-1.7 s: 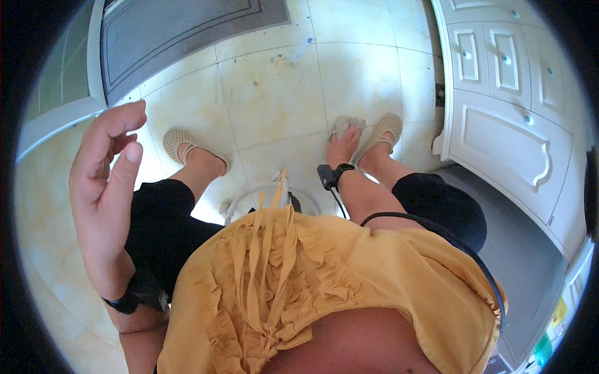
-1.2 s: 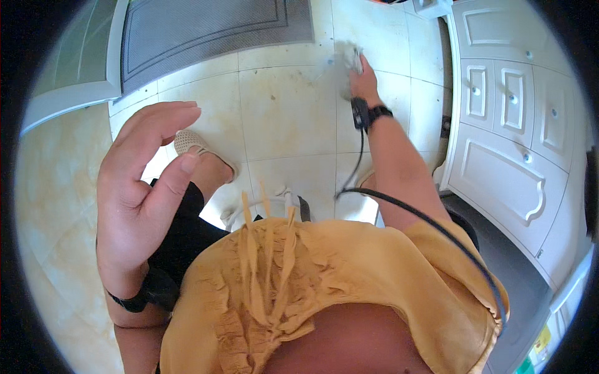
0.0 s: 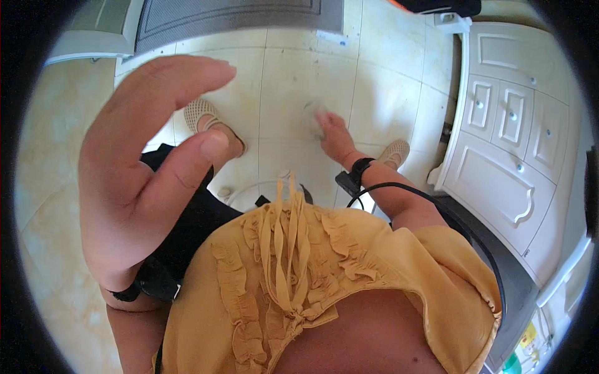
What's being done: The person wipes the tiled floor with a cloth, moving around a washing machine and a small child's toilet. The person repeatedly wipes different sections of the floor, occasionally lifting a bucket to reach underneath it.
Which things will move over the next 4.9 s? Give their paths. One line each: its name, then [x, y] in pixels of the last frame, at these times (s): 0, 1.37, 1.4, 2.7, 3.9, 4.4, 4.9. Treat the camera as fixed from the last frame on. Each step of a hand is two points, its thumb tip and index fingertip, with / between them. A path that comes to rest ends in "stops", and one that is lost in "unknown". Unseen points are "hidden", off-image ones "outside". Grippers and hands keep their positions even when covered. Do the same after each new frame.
grey cleaning cloth: [316, 114] [268, 41] [269, 37] [298, 155] [258, 144] [206, 153] [233, 116]
left hand: [196, 145]/[210, 80] [202, 126]/[196, 78] [200, 128]/[194, 78] [219, 168]/[211, 115] [106, 191]/[95, 162] [106, 253]/[89, 196] [103, 290]/[81, 225]
right hand: [323, 132]/[319, 115] [277, 45]/[266, 42] [280, 47]/[267, 44] [302, 163]/[293, 165] [271, 149]/[254, 148] [218, 148]/[213, 150] [238, 119]/[225, 116]

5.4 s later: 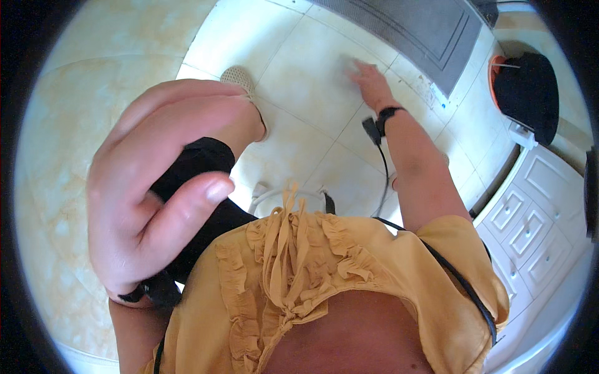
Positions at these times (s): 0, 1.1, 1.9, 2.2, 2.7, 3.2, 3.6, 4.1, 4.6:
grey cleaning cloth: [350, 71] outside [221, 159] [283, 49] [213, 157] [247, 125] [211, 163] [244, 242] [255, 255]

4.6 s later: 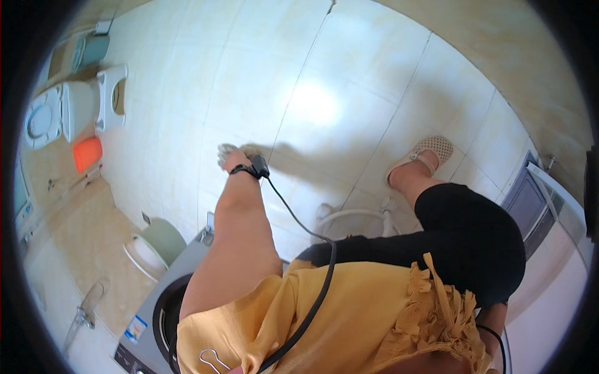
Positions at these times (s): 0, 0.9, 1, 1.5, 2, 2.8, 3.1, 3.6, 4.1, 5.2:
grey cleaning cloth: [234, 154] [364, 42] [289, 27] [425, 39] [471, 95] [473, 107] [458, 84] [453, 97] [441, 78] [486, 92]
left hand: [245, 158]/[230, 147] [360, 58]/[353, 45] [297, 39]/[285, 29] [425, 55]/[425, 43] [459, 104]/[467, 91] [467, 109]/[474, 102] [448, 92]/[452, 90] [451, 101]/[451, 91] [443, 81]/[436, 73] [487, 104]/[481, 92]
right hand: [493, 251]/[491, 246] [481, 248]/[479, 242] [483, 246]/[483, 238] [480, 243]/[475, 237] [458, 256]/[458, 250] [431, 261]/[433, 255] [430, 253]/[434, 245] [413, 245]/[415, 238] [399, 261]/[399, 256] [394, 270]/[396, 265]

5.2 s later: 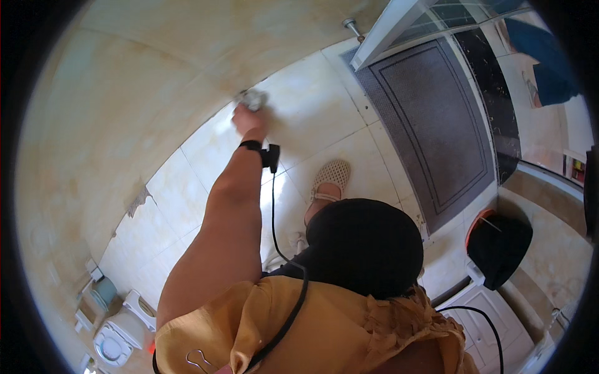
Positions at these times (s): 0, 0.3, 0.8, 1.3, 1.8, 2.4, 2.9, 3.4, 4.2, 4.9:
grey cleaning cloth: [251, 100] [304, 80] [330, 86] [328, 61] [332, 79] [339, 99] [404, 154] [483, 263] [476, 329] [379, 311]
left hand: [263, 104]/[251, 104] [302, 90]/[297, 78] [326, 93]/[325, 83] [326, 67]/[324, 63] [330, 89]/[328, 80] [345, 101]/[346, 94] [407, 152]/[410, 145] [503, 266]/[511, 252] [503, 296]/[484, 297] [464, 246]/[452, 239]
right hand: [386, 267]/[387, 259] [390, 262]/[390, 255] [378, 263]/[379, 255] [373, 265]/[373, 260] [375, 258]/[374, 253] [365, 257]/[366, 251] [380, 247]/[381, 241] [496, 270]/[502, 238] [477, 329]/[477, 318] [379, 308]/[375, 312]

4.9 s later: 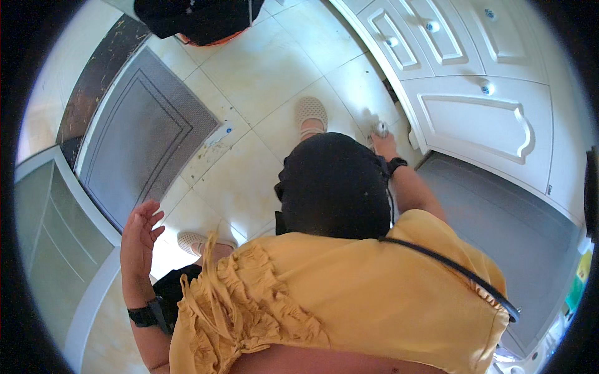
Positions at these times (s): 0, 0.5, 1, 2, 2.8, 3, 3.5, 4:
grey cleaning cloth: [379, 131] [285, 65] [377, 115] [369, 80] [274, 73] [347, 59] [322, 9] [312, 7]
left hand: [137, 212]/[151, 202] [146, 198]/[158, 190] [143, 202]/[153, 195] [162, 190]/[167, 184] [169, 186]/[174, 179] [173, 187]/[176, 181] [172, 198]/[174, 192] [180, 190]/[181, 191]
right hand: [371, 134]/[383, 134] [294, 71]/[291, 58] [369, 115]/[380, 113] [366, 84]/[379, 81] [287, 71]/[276, 62] [341, 64]/[353, 49] [326, 23]/[329, 24] [317, 11]/outside

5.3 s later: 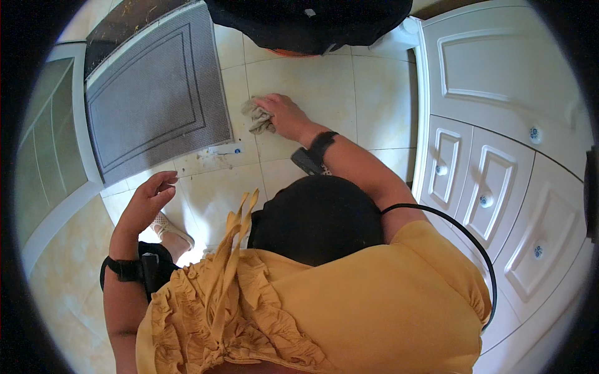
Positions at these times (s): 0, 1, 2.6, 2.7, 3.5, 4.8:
grey cleaning cloth: [259, 115] [326, 99] [303, 113] [303, 113] [303, 113] [330, 87]
orange bin with black liner: [307, 22] [307, 22] [156, 66] [146, 72] [112, 103] [117, 100]
white plastic jug: [398, 37] [398, 37] [398, 37] [398, 37] [392, 33] [403, 133]
left hand: [172, 191]/[175, 176] [167, 184]/[169, 168] [104, 122]/[111, 115] [99, 126]/[106, 123] [105, 99]/[90, 81] [158, 92]/[141, 57]
right hand: [275, 113]/[265, 97] [336, 112]/[339, 90] [251, 17]/[248, 6] [236, 21]/[233, 10] [385, 32]/[425, 19] [334, 86]/[343, 70]

